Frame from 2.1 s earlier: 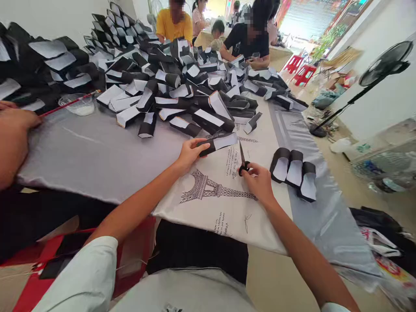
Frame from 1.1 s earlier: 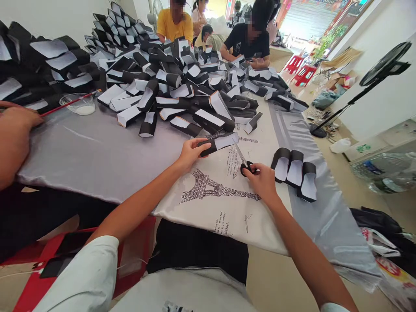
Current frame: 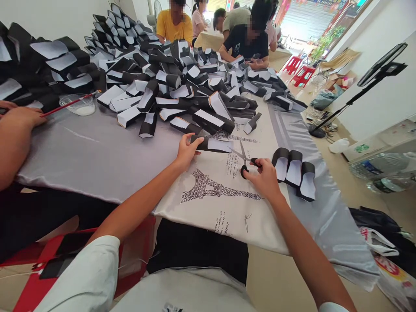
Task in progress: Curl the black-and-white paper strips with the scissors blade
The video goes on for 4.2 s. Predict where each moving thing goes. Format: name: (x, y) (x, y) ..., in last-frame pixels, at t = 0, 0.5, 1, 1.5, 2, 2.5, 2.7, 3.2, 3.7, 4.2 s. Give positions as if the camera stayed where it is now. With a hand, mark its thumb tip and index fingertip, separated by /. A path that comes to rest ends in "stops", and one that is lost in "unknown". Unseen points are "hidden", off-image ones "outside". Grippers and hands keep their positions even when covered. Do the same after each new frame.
black-handled scissors: (245, 159) (237, 168) (238, 167) (238, 167) (240, 163) (230, 175) stops
black-and-white paper slipper: (213, 145) (204, 144) (204, 145) (204, 144) (204, 147) (203, 159) (202, 160) (202, 163) (201, 166) (200, 168)
left hand: (202, 138)/(196, 134) (198, 130)/(195, 138) (197, 129)/(194, 137) (197, 129)/(194, 137) (198, 128)/(194, 138) (206, 134)/(202, 146) (208, 137)/(204, 146) (211, 140)/(203, 150) (213, 143)/(203, 154) (214, 145)/(206, 153)
right hand: (244, 169)/(251, 166) (239, 175)/(243, 172) (242, 174)/(248, 176) (240, 174)/(246, 173) (242, 171)/(246, 172) (235, 184)/(237, 178) (236, 179)/(239, 179) (234, 183)/(237, 179) (236, 182)/(240, 182) (236, 179)/(238, 177)

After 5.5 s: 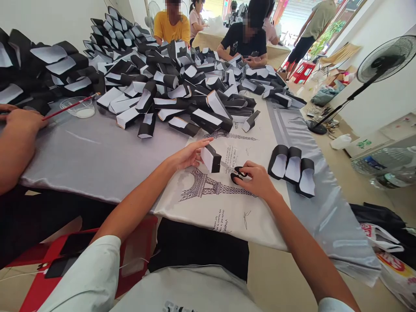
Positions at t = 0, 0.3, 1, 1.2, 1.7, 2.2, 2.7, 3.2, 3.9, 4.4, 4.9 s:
black-handled scissors: (233, 171) (232, 171) (228, 172) (229, 172) (232, 170) (233, 170) (232, 169) (234, 166) (239, 162) stops
black-and-white paper slipper: (211, 158) (212, 155) (207, 144) (207, 144) (219, 144) (224, 151) (221, 144) stops
left hand: (210, 142)/(214, 141) (209, 142)/(213, 145) (206, 143)/(211, 156) (206, 141)/(210, 156) (208, 145)/(209, 157) (214, 143)/(214, 154) stops
right hand: (235, 177)/(238, 178) (235, 177)/(238, 178) (232, 181)/(237, 182) (234, 180)/(244, 185) (235, 178)/(247, 183) (235, 177)/(246, 182) (235, 177)/(247, 183) (237, 173)/(249, 181) (240, 170)/(252, 179) (239, 170)/(249, 178) (239, 171)/(245, 176)

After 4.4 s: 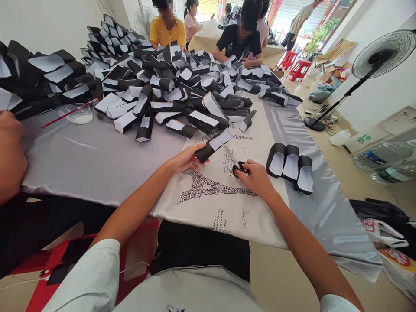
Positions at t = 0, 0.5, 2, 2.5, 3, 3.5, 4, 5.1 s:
black-handled scissors: (236, 163) (235, 162) (242, 155) (244, 154) (246, 153) (235, 161) (245, 156) (254, 152)
black-and-white paper slipper: (214, 146) (214, 146) (212, 145) (212, 148) (212, 147) (215, 148) (238, 147) hidden
left hand: (207, 143)/(209, 153) (207, 143)/(210, 153) (203, 137)/(203, 148) (201, 134)/(198, 147) (210, 148)/(205, 147) (213, 141)/(208, 147) (237, 143)/(231, 140) unknown
right hand: (237, 170)/(246, 178) (237, 171)/(243, 176) (242, 164)/(250, 173) (244, 161)/(246, 169) (242, 161)/(238, 167) (234, 167)/(230, 173) (240, 164)/(238, 173) (249, 163)/(235, 164)

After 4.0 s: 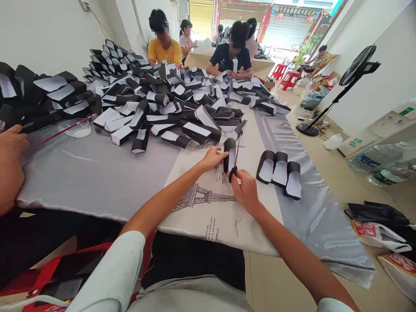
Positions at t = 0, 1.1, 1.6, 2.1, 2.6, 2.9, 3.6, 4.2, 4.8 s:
black-handled scissors: (235, 166) (243, 161) (251, 160) (249, 160) (215, 164) (208, 161) (204, 153) (243, 122) (222, 164)
black-and-white paper slipper: (229, 156) hidden (258, 162) (260, 167) stops
black-and-white paper slipper: (174, 139) (174, 139) (174, 139) (174, 139) (174, 139) (174, 139) (174, 139) (175, 139) (185, 146)
right hand: (231, 173)/(229, 182) (238, 172)/(226, 174) (243, 167)/(236, 163) (239, 166)/(237, 169) (220, 173)/(219, 173) (234, 169)/(231, 184) (208, 160)/(209, 159) (241, 129)/(242, 130) (221, 172)/(227, 173)

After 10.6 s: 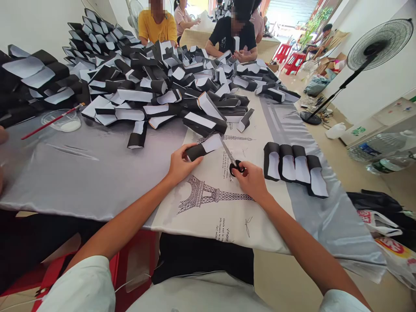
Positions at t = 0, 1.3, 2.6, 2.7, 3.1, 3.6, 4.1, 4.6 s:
black-handled scissors: (233, 161) (228, 167) (241, 157) (235, 161) (232, 164) (235, 163) stops

